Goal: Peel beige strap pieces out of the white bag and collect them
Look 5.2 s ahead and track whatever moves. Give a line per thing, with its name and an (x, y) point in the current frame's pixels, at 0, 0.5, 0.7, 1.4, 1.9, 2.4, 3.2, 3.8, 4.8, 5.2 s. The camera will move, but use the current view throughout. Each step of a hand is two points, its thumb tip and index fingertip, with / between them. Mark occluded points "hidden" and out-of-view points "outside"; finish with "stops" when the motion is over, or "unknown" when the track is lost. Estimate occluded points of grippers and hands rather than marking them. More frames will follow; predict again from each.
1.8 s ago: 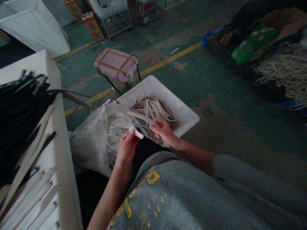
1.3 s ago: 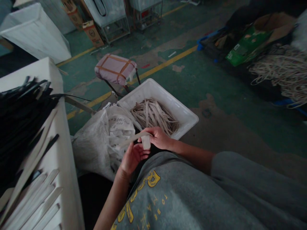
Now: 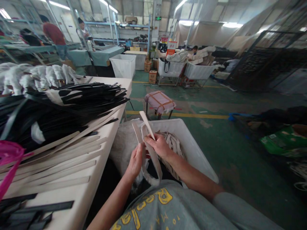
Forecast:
beige strap: (154, 160) (151, 150) (154, 149) (167, 146) (179, 142) (185, 132) hidden hidden hidden hidden
beige strap: hidden hidden hidden hidden hidden hidden (148, 158) (154, 154) (143, 151) (131, 133)
small clear plastic sleeve: hidden hidden hidden hidden hidden hidden hidden hidden (139, 166) (134, 164)
left hand: (143, 144)/(149, 147) (156, 155)/(159, 156) (159, 159)/(162, 161) (168, 158)/(171, 162) (162, 161)/(162, 156) (150, 161)/(147, 155) (145, 159)/(146, 165) (144, 160)/(138, 156) (139, 175)/(139, 179) (136, 180)/(132, 190)
right hand: (143, 138)/(146, 143) (149, 135)/(150, 135) (155, 135)/(155, 137) (168, 142)/(170, 149) (197, 128)/(195, 135) (189, 132)/(188, 130) (145, 166)/(149, 173) (154, 161)/(151, 169) (142, 149)/(135, 160) (129, 138)/(124, 145)

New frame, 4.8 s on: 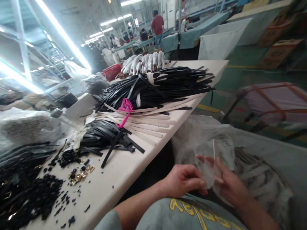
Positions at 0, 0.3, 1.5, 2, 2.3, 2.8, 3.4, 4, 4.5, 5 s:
beige strap: (216, 160) (215, 131) (205, 171) (210, 170) (218, 178) (262, 182) outside (299, 213) (288, 209) (284, 203)
small clear plastic sleeve: (205, 171) (201, 164) (188, 148) (194, 151) (198, 151) (246, 151) outside outside (295, 190) (290, 191)
left hand: (207, 182)/(200, 183) (195, 180)/(187, 184) (195, 153)/(193, 157) (207, 161)/(202, 162) (217, 165)/(213, 166) (266, 169)/(256, 170) outside outside/(299, 206) outside/(284, 205) (299, 209)/(279, 199)
right hand: (215, 157)/(199, 160) (210, 136)/(197, 140) (207, 182)/(216, 205) (208, 175)/(212, 193) (217, 186)/(226, 209) unknown

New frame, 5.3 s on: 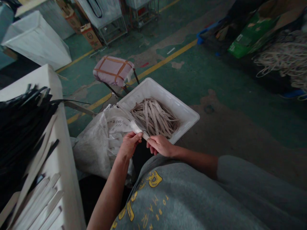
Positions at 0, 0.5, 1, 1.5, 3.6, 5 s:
beige strap: (143, 134) (142, 134) (150, 148) (152, 138) (128, 139) hidden
small clear plastic sleeve: (136, 127) (136, 128) (140, 134) (138, 127) (134, 146) hidden
left hand: (142, 134)/(141, 132) (143, 135)/(142, 133) (145, 144)/(144, 145) (130, 120)/(137, 120) (137, 153)/(133, 157) (80, 221)/(85, 203)
right hand: (147, 140)/(148, 148) (144, 137)/(146, 145) (144, 138)/(137, 136) (162, 148)/(167, 153) (112, 132)/(118, 128) unknown

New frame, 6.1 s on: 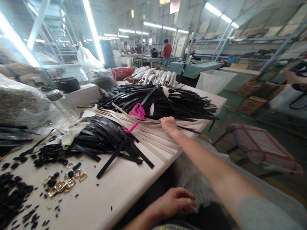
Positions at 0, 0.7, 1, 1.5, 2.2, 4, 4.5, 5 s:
bunch of beige straps: (153, 125) (147, 128) (141, 127) (152, 134) (207, 191) outside (260, 198) (277, 224)
left hand: (194, 202)/(194, 199) (187, 192)/(190, 192) (187, 192)/(191, 191) (172, 166)/(175, 154) (205, 166)/(201, 165) (249, 186)/(244, 186) outside outside
right hand: (161, 122)/(159, 123) (143, 135)/(148, 126) (146, 130)/(146, 127) (168, 132)/(165, 130) outside outside (290, 210)/(265, 200) (279, 209)/(263, 206)

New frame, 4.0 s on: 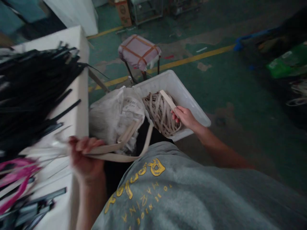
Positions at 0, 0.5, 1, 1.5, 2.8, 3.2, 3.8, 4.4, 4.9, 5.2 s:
bunch of beige straps: (141, 150) (113, 122) (132, 123) (128, 125) hidden (139, 121) (131, 130) (150, 115) stops
left hand: (84, 137)/(86, 138) (140, 128)/(140, 127) (151, 138)/(153, 139) (136, 133)/(150, 136) (122, 188)/(137, 179) outside (133, 135)/(133, 135) (134, 124)/(135, 127) (134, 124)/(135, 123) (133, 129)/(135, 127)
right hand: (171, 109)/(170, 114) (116, 117)/(114, 121) (122, 118)/(124, 121) (121, 117)/(123, 121) unknown

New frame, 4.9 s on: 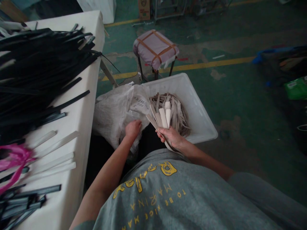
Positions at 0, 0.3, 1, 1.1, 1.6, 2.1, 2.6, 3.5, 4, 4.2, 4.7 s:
bunch of beige straps: (162, 119) (160, 120) (135, 126) (135, 125) (130, 134) (132, 129) (164, 133) (162, 135) (161, 135) (159, 139) (157, 131)
small clear plastic sleeve: hidden (140, 130) (141, 139) (141, 140) (142, 149) (140, 147) (136, 134) (139, 136) (141, 135) (141, 137) (145, 133)
left hand: (140, 124)/(142, 123) (141, 131)/(143, 129) (135, 155)/(134, 149) (128, 148)/(132, 146) (137, 145)/(140, 144) (145, 151)/(144, 151) (140, 133)/(139, 137) (146, 136)/(144, 138) (147, 136)/(145, 140) (148, 140)/(145, 136) (155, 142)/(154, 141)
right hand: (157, 129)/(156, 133) (156, 127)/(153, 131) (137, 138)/(142, 139) (138, 137)/(142, 138) (137, 143)/(140, 145) (137, 139)/(142, 141) (164, 144)/(167, 147) (167, 145)/(168, 148) (166, 146)/(168, 149) (166, 149)/(168, 150) (160, 143)/(161, 146)

